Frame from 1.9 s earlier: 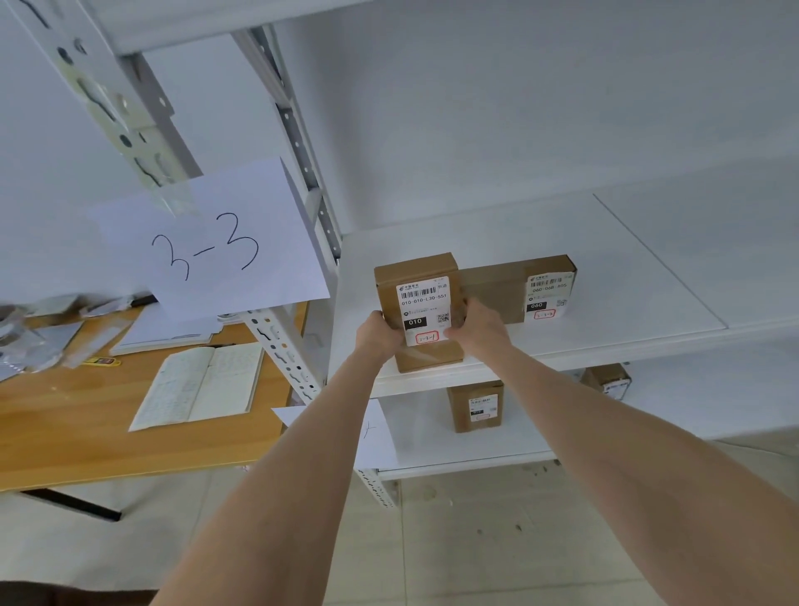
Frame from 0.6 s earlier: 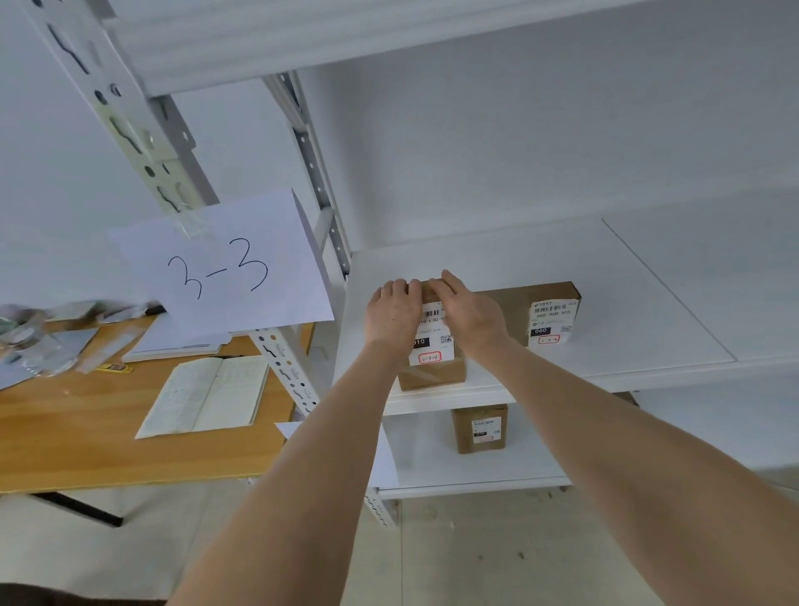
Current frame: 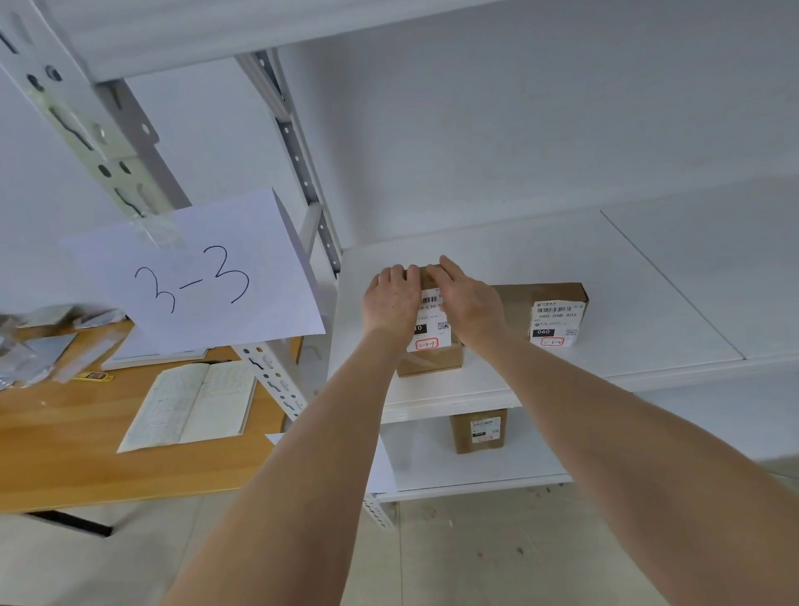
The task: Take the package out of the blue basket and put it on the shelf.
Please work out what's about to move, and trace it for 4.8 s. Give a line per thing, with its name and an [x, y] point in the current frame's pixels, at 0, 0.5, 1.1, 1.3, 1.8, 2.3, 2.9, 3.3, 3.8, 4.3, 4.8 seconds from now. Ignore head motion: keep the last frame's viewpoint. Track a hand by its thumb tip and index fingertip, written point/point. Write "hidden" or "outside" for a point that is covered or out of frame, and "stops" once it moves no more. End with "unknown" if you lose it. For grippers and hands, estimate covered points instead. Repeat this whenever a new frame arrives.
left hand: [408, 307]/[409, 271] [410, 302]/[409, 264] [417, 302]/[424, 250] [462, 288]/[482, 237] outside outside outside outside outside outside outside
right hand: [443, 296]/[433, 266] [444, 295]/[434, 259] [487, 294]/[484, 247] [549, 297]/[548, 246] outside outside outside outside outside outside outside

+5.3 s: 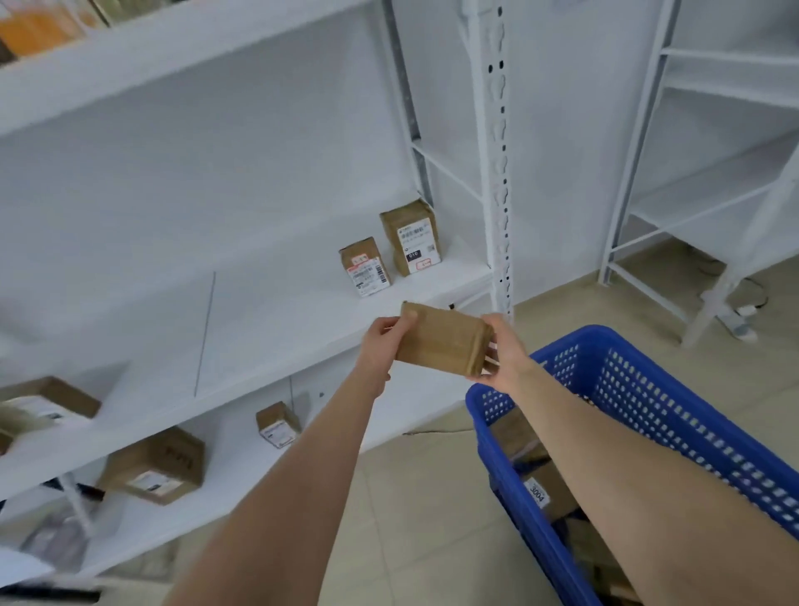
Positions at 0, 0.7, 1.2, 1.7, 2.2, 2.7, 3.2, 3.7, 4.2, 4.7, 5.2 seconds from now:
cardboard package with green print: [442, 339] [222, 370] [180, 371] [164, 390] [188, 441] [298, 436] [335, 426] [352, 411] [376, 402] stops
left hand: [413, 311]/[404, 320] [177, 346]/[180, 343] [146, 350]/[141, 339] [124, 377]/[114, 354] [156, 431]/[156, 409] [270, 434]/[270, 411] [319, 427]/[313, 408] [335, 412]/[334, 398] [359, 408]/[359, 394] [360, 414]/[354, 392] [360, 415]/[360, 397]
right hand: [477, 319]/[468, 331] [258, 348]/[268, 365] [204, 379]/[214, 380] [172, 405]/[197, 397] [189, 457]/[205, 451] [300, 452]/[309, 441] [336, 439]/[341, 431] [358, 423]/[362, 412] [385, 415]/[388, 402] [375, 414]/[389, 380] [384, 403]/[373, 386]

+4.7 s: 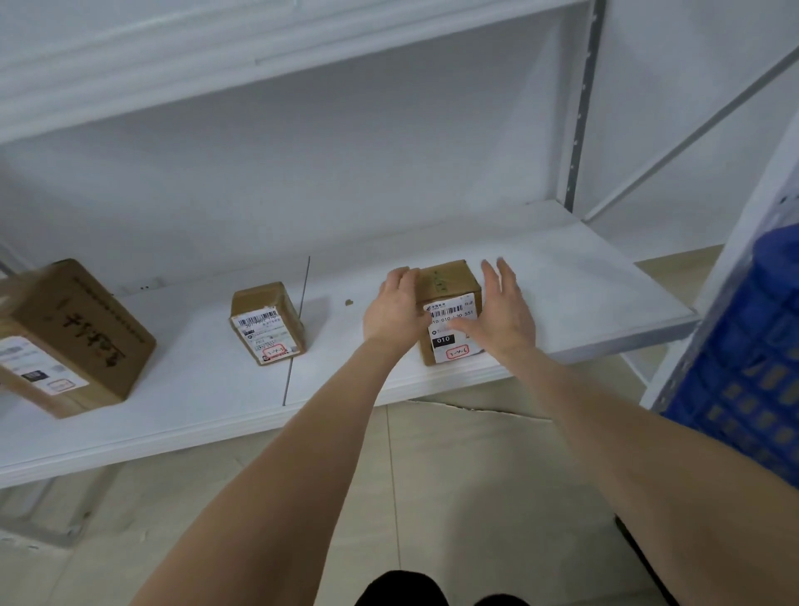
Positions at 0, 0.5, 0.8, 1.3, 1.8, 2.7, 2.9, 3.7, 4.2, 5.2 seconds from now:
cardboard package with green print: [448, 312] [444, 312] [436, 303] [427, 291] stops
left hand: [421, 309]/[414, 266] [418, 316]/[424, 282] [411, 307]/[416, 276] [402, 289]/[408, 268] [401, 287]/[405, 259] outside outside outside outside unknown
right hand: [448, 321]/[486, 260] [468, 305]/[450, 270] [458, 293]/[442, 264] [448, 282]/[434, 257] [456, 291]/[438, 243] outside unknown

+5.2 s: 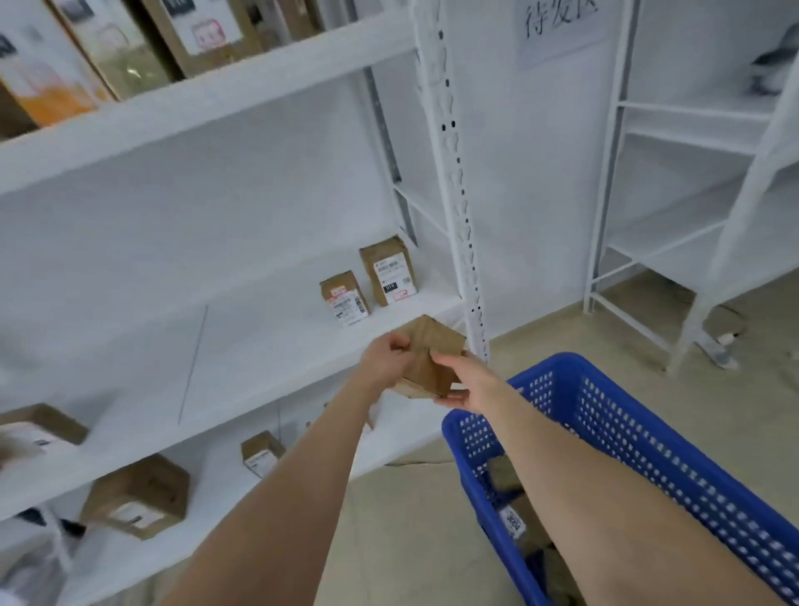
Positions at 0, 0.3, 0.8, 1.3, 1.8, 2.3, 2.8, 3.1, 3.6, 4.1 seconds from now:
small cardboard package with barcode label: [427, 356] [324, 382] [181, 423] [186, 410] [180, 402] [186, 404] [152, 455] [132, 484] [130, 507] [166, 511]
left hand: [410, 355]/[411, 344] [306, 345]/[305, 351] [182, 393]/[189, 412] [172, 414]/[186, 424] [157, 415]/[176, 408] [161, 432]/[174, 413] [138, 479]/[146, 470] [117, 506]/[127, 500] [108, 531]/[121, 517] [158, 531]/[162, 521]
right hand: [428, 355]/[439, 356] [353, 327]/[346, 356] [209, 389]/[213, 394] [226, 415]/[255, 412] [192, 424]/[216, 415] [202, 436]/[223, 412] [173, 487]/[185, 460] [152, 512]/[167, 493] [137, 539]/[149, 518] [185, 529]/[189, 514]

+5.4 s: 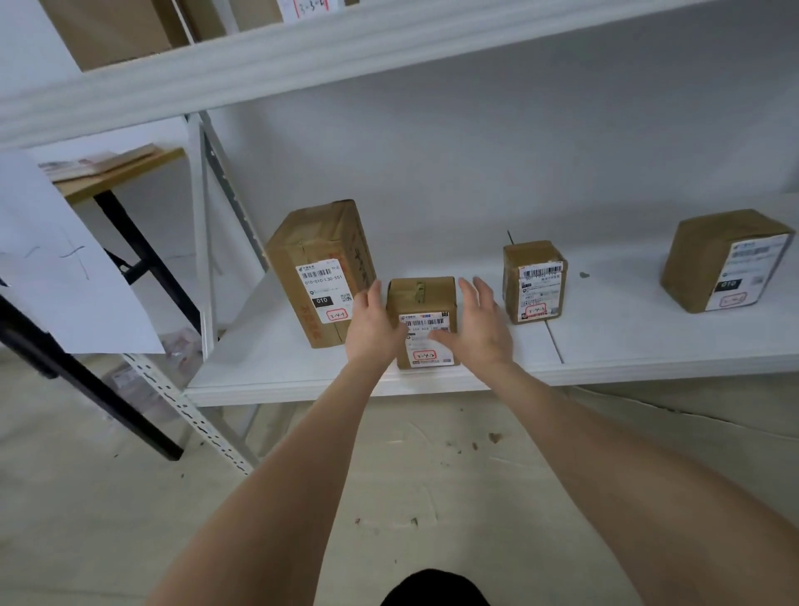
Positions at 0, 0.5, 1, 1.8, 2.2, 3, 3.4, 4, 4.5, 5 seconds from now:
small cardboard package with barcode label: [423, 322] [423, 321] [421, 305] [421, 294] [414, 294] stops
left hand: [398, 322]/[375, 279] [397, 329]/[411, 296] [393, 300]/[409, 282] [397, 300]/[409, 266] [441, 277]/[451, 249] outside unknown
right hand: [431, 332]/[463, 278] [453, 326]/[433, 290] [439, 300]/[429, 275] [443, 299]/[428, 259] [490, 288]/[479, 243] unknown

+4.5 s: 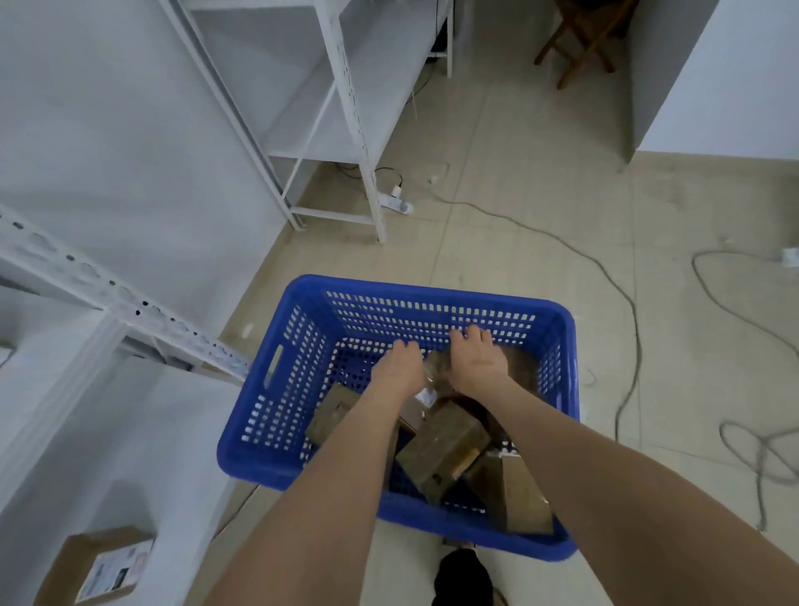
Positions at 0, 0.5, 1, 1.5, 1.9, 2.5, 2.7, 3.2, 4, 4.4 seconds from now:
large taped cardboard box: [514, 369] [500, 371] [469, 368] [291, 346] [60, 485] outside outside hidden hidden hidden
left hand: [417, 367]/[413, 354] [444, 362]/[439, 375] [427, 360]/[430, 369] [288, 373]/[270, 358] outside outside outside unknown
right hand: [449, 369]/[453, 337] [456, 362]/[470, 336] [433, 347]/[452, 333] [306, 342]/[335, 324] [71, 428]/[162, 410] outside outside outside unknown

